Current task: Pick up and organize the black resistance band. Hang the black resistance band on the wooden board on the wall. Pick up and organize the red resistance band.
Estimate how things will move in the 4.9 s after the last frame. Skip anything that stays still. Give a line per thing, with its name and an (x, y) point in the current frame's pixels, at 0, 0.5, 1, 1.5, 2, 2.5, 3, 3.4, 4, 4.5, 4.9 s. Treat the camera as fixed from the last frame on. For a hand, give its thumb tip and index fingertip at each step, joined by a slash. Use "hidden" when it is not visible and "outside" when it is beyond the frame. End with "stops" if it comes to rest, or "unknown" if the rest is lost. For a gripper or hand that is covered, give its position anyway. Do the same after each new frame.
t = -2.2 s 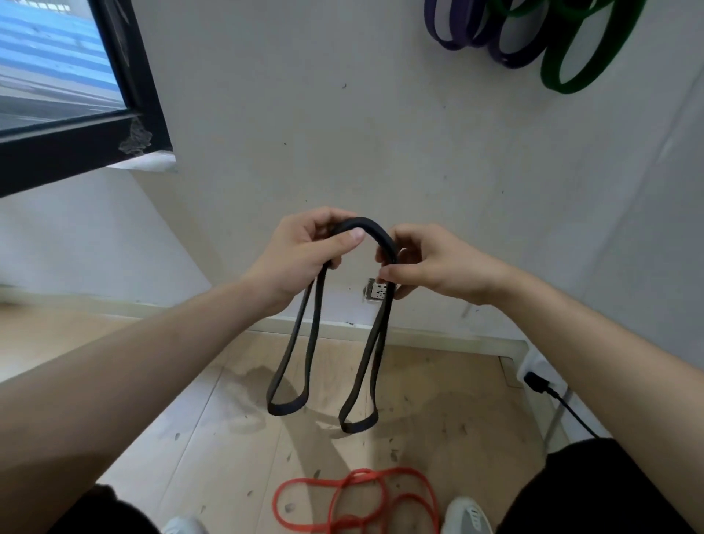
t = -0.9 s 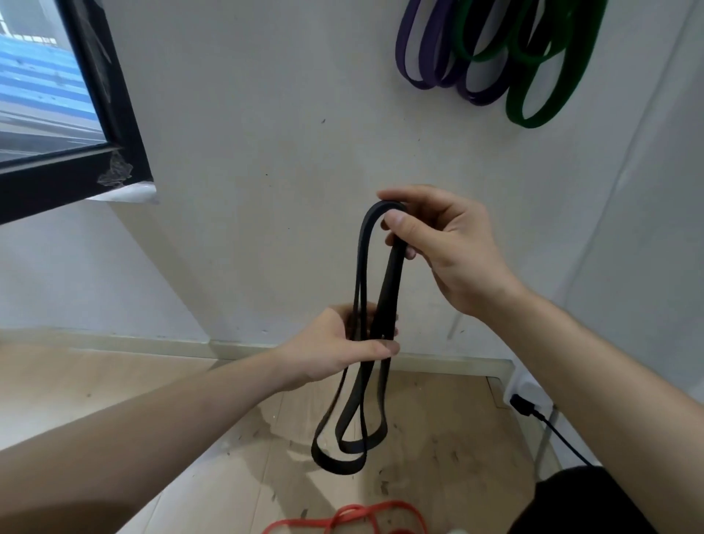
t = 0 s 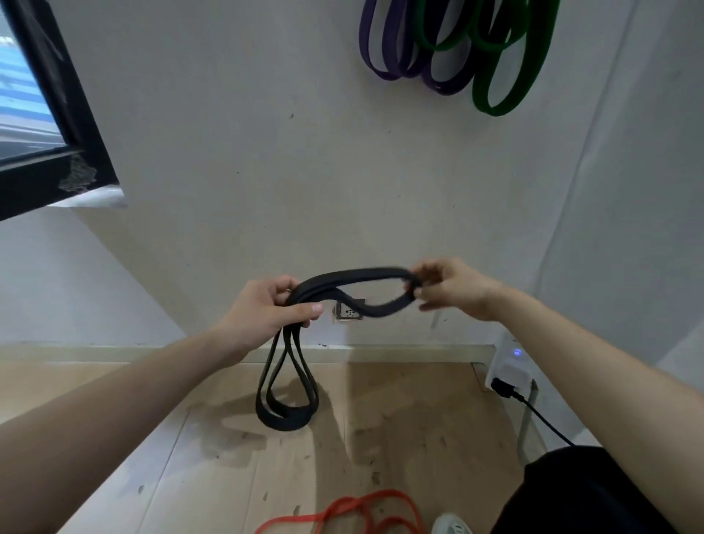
black resistance band: (313, 288) (307, 308) (298, 307) (286, 286) (294, 227) (272, 25) outside outside outside (278, 86) (278, 86)
left hand: (320, 309)/(314, 303) (316, 325)/(318, 310) (293, 337)/(300, 314) (321, 314)/(323, 306) (303, 268)/(298, 236) (257, 94)/(257, 81) outside outside outside (306, 276)/(310, 269) (287, 519)/(292, 510)
right hand: (417, 295)/(406, 286) (313, 337)/(304, 309) (317, 316)/(329, 316) (322, 274)/(316, 279) (358, 220)/(351, 217) (310, 146)/(306, 84) outside outside outside (370, 267)/(363, 265) (375, 469)/(374, 461)

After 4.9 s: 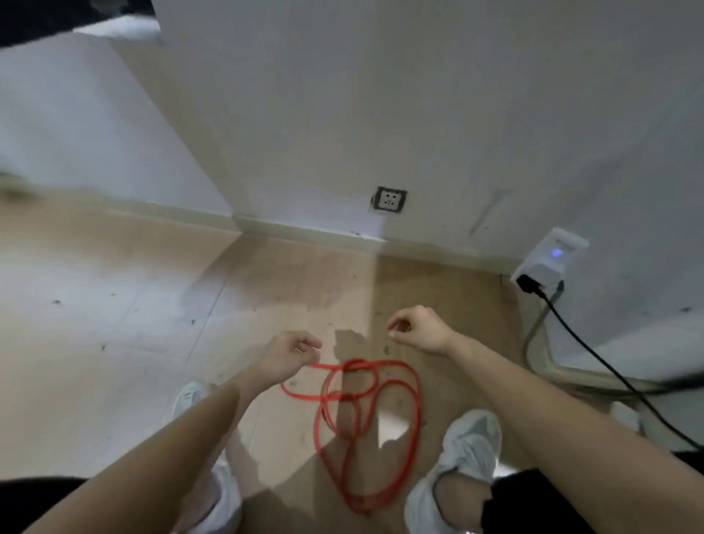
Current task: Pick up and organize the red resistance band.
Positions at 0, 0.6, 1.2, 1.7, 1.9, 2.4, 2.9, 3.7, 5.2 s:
red resistance band: (357, 418) (354, 417) (346, 392) (340, 354) (309, 245) (344, 258) (339, 252) (344, 210) (352, 228)
left hand: (311, 360)/(317, 355) (317, 446)/(329, 430) (319, 311)/(317, 314) (309, 138)/(315, 144) (311, 43)/(323, 54) (338, 151)/(343, 157) (373, 151)/(385, 161) (364, 191)/(364, 193) (364, 183)/(374, 172)
right hand: (392, 338)/(391, 333) (372, 452)/(368, 422) (377, 333)/(380, 331) (378, 146)/(378, 145) (391, 59)/(389, 55) (390, 163)/(394, 161) (382, 141)/(384, 98) (423, 113)/(421, 105) (396, 138)/(401, 144)

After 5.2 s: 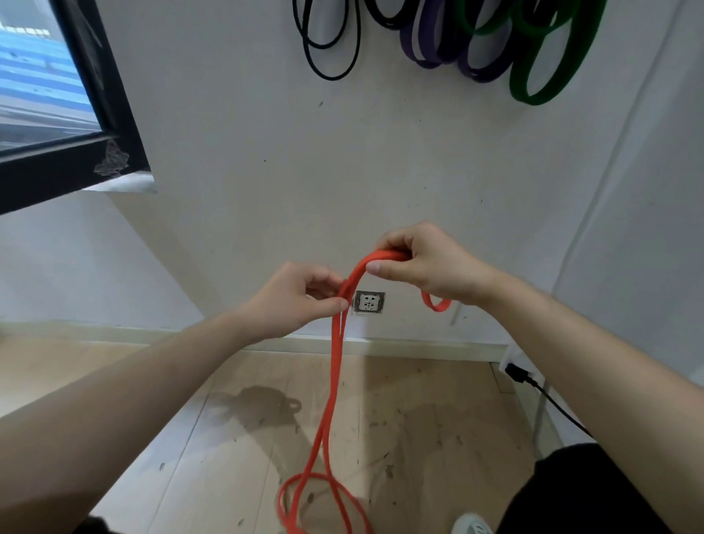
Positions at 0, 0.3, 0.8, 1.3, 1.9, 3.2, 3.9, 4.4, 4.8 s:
red resistance band: (336, 358) (358, 335) (348, 299) (311, 292) (330, 300) (353, 231) (353, 210) (355, 251) (341, 272)
left hand: (342, 304)/(350, 294) (364, 291)/(377, 284) (362, 256)/(376, 251) (340, 232)/(348, 220) (347, 278)/(351, 269) (335, 232)/(346, 228) (321, 255)/(326, 247) (353, 259)/(354, 245) (332, 267)/(329, 251)
right hand: (367, 265)/(372, 269) (399, 210)/(396, 220) (469, 171)/(459, 179) (399, 295)/(395, 285) (366, 208)/(364, 216) (362, 273)/(359, 266) (399, 195)/(398, 200) (360, 264)/(355, 255) (335, 294)/(334, 284)

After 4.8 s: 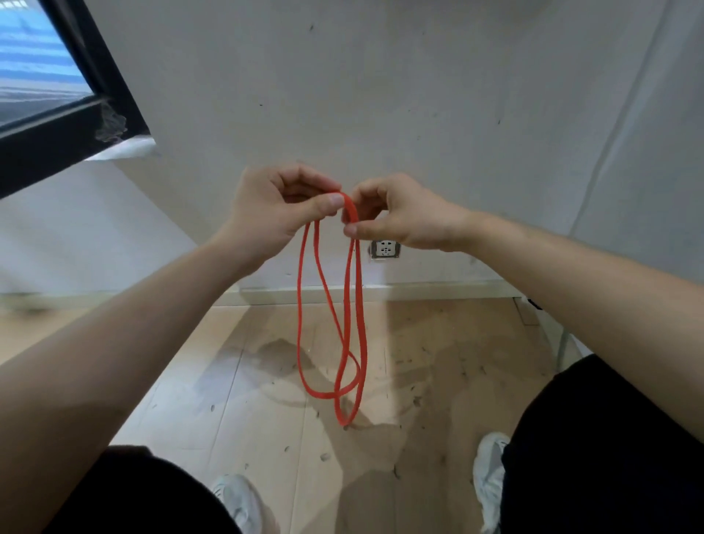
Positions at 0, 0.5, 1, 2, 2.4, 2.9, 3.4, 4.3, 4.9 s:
red resistance band: (349, 207) (337, 183) (348, 180) (369, 219) (326, 186) (342, 212) (344, 205) (343, 186) (282, 119)
left hand: (339, 202)/(335, 186) (321, 200)/(313, 187) (336, 203)/(328, 193) (370, 244)/(373, 243) (329, 191)/(339, 179) (343, 222)/(354, 207) (350, 245)/(350, 226) (335, 198)/(344, 189) (252, 131)/(264, 124)
right hand: (346, 231)/(344, 221) (352, 196)/(335, 170) (355, 194)/(334, 165) (455, 80)/(448, 66) (445, 187)/(446, 175) (342, 230)/(344, 225) (382, 149)/(382, 153) (354, 225)/(348, 221) (316, 142)/(307, 112)

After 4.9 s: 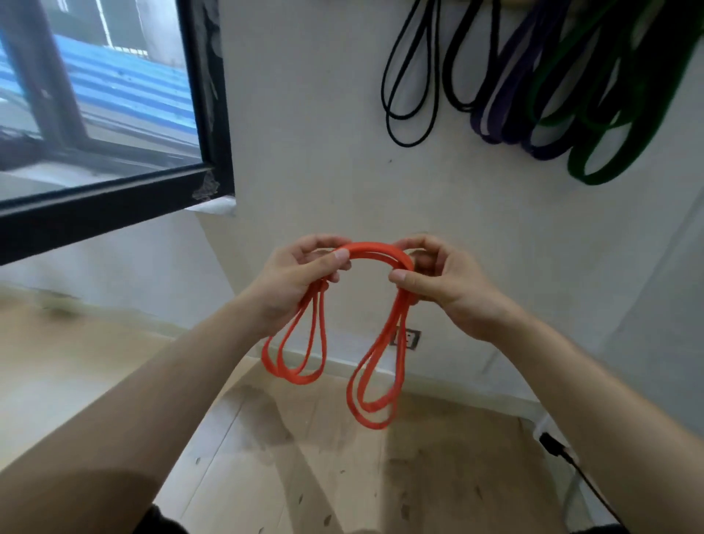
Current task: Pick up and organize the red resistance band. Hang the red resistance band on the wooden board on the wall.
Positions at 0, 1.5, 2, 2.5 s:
red resistance band: (368, 251) outside outside outside
left hand: (344, 255)/(350, 246) outside outside outside
right hand: (391, 276)/(389, 251) outside outside outside

